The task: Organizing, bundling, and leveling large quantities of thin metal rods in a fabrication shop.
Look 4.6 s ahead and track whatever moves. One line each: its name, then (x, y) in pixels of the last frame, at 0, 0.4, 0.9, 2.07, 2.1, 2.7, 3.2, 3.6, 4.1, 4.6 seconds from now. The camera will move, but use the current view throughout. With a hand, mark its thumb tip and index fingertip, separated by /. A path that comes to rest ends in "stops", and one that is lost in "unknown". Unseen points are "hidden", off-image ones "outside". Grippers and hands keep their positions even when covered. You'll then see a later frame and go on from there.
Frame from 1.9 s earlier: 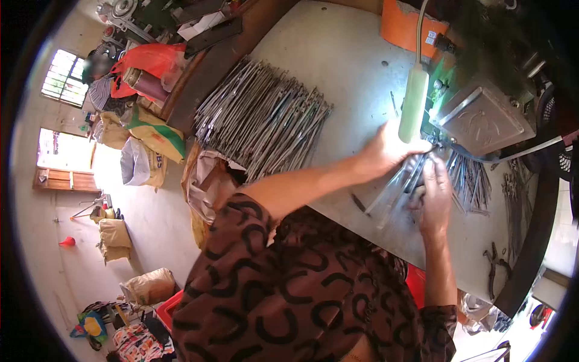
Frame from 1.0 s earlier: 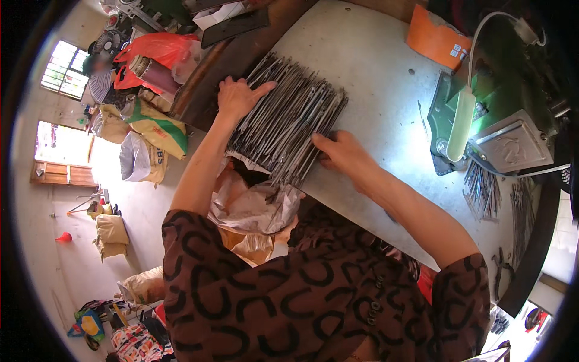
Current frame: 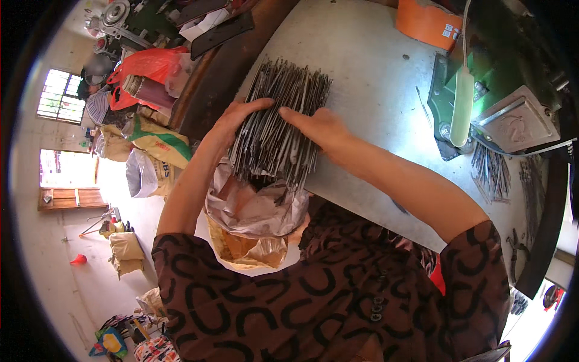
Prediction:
large bunch of dark flat metal rods: (281, 122) (298, 126) (310, 74) (311, 132) (310, 131) (300, 173) (467, 209) (484, 218) (514, 223) (536, 248)
left hand: (268, 104)/(268, 111) (279, 104)/(292, 113) (297, 131)/(285, 89) (321, 179)/(322, 147) (322, 180)/(323, 148) (284, 198)/(287, 166) (406, 174)/(413, 142) (407, 172)/(424, 144) (450, 202)/(461, 157) (487, 243)/(506, 203)
right hand: (282, 115)/(301, 131) (301, 114)/(297, 116) (326, 139)/(351, 65) (337, 173)/(364, 102) (336, 177)/(363, 105) (367, 223)/(410, 158) (462, 253)/(509, 229) (463, 253)/(508, 231) (482, 245)/(515, 214) (502, 263)/(523, 246)

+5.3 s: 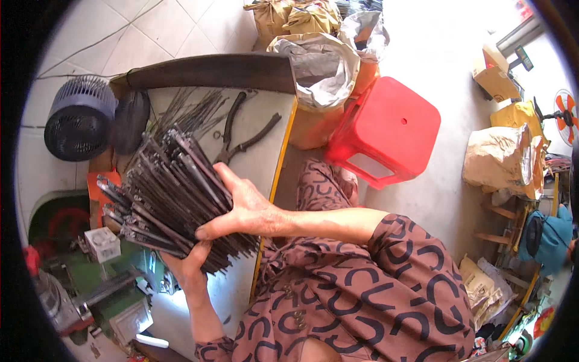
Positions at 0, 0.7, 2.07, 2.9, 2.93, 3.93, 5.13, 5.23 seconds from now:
large bunch of dark flat metal rods: (179, 201) (211, 83) (271, 64) (494, 118) (496, 119) (497, 74) outside outside
left hand: (205, 238)/(172, 204) (228, 122)/(204, 96) (286, 77)/(265, 68) (510, 135)/(489, 111) (513, 137)/(491, 112) (509, 82)/(491, 72) outside/(406, 2) (399, 0)/(388, 3)
right hand: (206, 235)/(206, 180) (237, 113)/(250, 80) (296, 73)/(297, 69) (503, 127)/(478, 112) (505, 127)/(480, 113) (505, 75)/(488, 71) outside/(405, 3) outside/(388, 2)

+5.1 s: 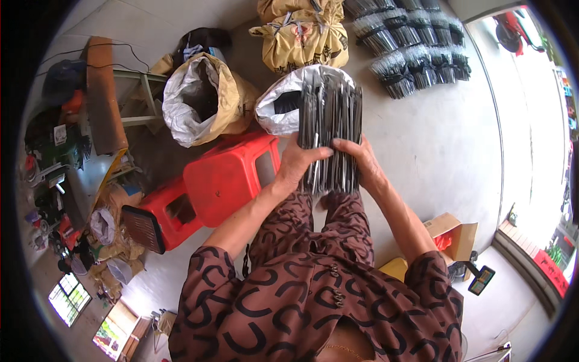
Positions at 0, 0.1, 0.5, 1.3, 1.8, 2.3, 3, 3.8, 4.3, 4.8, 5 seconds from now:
large bunch of dark flat metal rods: (329, 133) (319, 116) (309, 124) (318, 113) (323, 124) (317, 120) (307, 115) (288, 133) (314, 111) (309, 109) (309, 109)
orange-brown sack with white lining: (285, 101) (285, 101) (285, 101) (285, 101) (285, 101) (285, 101) (309, 90) (285, 87) (298, 82) (303, 99) (301, 99)
left hand: (329, 150)/(326, 136) (318, 126)/(313, 113) (310, 122)/(306, 118) (309, 91)/(313, 96) (315, 106)/(318, 110) (318, 105)/(306, 110) (318, 109)/(302, 110) (322, 105)/(309, 102) (316, 106)/(301, 104) (301, 129)/(287, 138) (291, 131)/(281, 137)
right hand: (338, 145)/(338, 133) (327, 119)/(328, 108) (313, 114)/(313, 113) (314, 88)/(312, 96) (319, 101)/(318, 107) (318, 99)/(320, 101) (333, 112)/(336, 104) (306, 81)/(296, 73) (314, 79)/(311, 56) (342, 106)/(349, 91) (352, 93)/(354, 89)

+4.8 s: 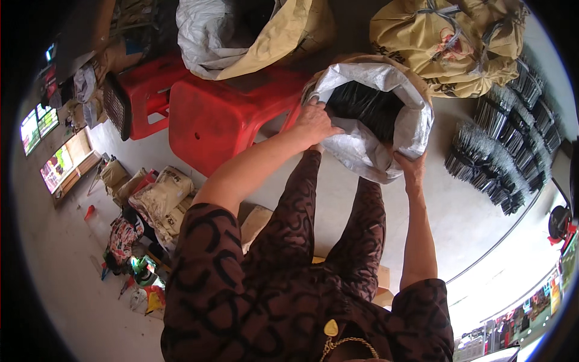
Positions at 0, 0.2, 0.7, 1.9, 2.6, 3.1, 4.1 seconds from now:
orange-brown sack with white lining: (369, 116) (368, 120) (387, 126) (413, 273) hidden hidden hidden
left hand: (336, 136)/(315, 128) (324, 133)/(308, 126) (332, 147)/(339, 128) (406, 274)/(410, 258) (451, 295)/(455, 288) (446, 308)/(450, 302) (415, 321)/(417, 317)
right hand: (400, 153)/(420, 141) (421, 155)/(426, 149) (406, 215)/(415, 208) (335, 293)/(334, 286) (361, 297)/(358, 292) (393, 317)/(392, 313) (383, 318)/(382, 315)

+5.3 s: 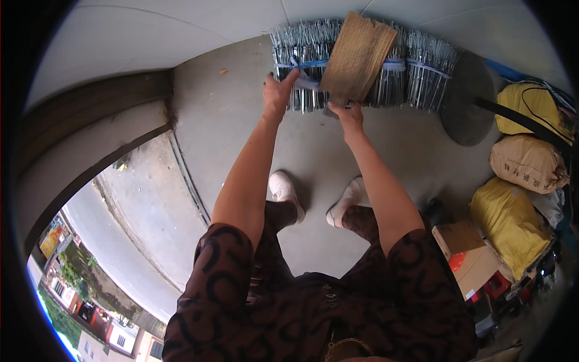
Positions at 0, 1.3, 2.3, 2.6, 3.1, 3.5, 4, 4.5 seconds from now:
wooden paddle: (357, 59) (399, 71) (399, 71) (399, 71) (405, 70) (394, 77) (321, 89) (303, 95)
round bundle of thin rods tied with blue strap: (300, 65) (307, 74) (306, 114) (295, 92) (301, 82) (295, 84) (291, 85) (291, 96)
left hand: (299, 74)/(275, 76) (283, 45)/(282, 46) (263, 88)/(281, 87) (257, 73)/(275, 71) (256, 91)/(272, 81) (255, 95)/(270, 82) (259, 93)/(275, 82) (262, 91)/(277, 82)
right hand: (332, 105)/(350, 101) (328, 61)/(342, 59) (350, 104)/(336, 96) (343, 78)/(327, 75) (365, 110)/(402, 105) (366, 125)/(396, 104) (341, 143)/(346, 112) (334, 144)/(324, 116)

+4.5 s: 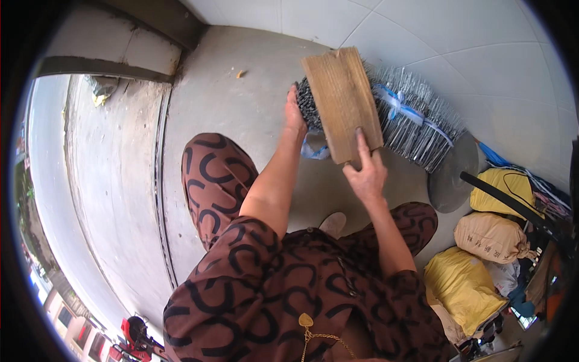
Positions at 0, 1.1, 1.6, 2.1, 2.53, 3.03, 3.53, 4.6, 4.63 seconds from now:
wooden paddle: (344, 103) (420, 78) (383, 88) (326, 103) (361, 103) (321, 101) (335, 98) (421, 107) (424, 111)
round bundle of thin rods tied with blue strap: (308, 105) (335, 97) (326, 98) (358, 95) (321, 100) (359, 93) (300, 106) (309, 94) (314, 96)
left hand: (293, 84)/(310, 83) (290, 86)/(302, 83) (291, 86)/(304, 83) (293, 89)/(307, 86) (291, 86)/(305, 84) (292, 86)/(308, 83) (288, 87)/(304, 83) (273, 86)/(289, 80) (276, 86)/(292, 81)
right hand: (352, 163)/(359, 130) (382, 141)/(420, 116) (359, 153)/(388, 125) (338, 162)/(344, 129) (356, 157)/(374, 128) (336, 166)/(342, 132) (345, 154)/(357, 122) (398, 134)/(418, 128) (393, 133)/(410, 127)

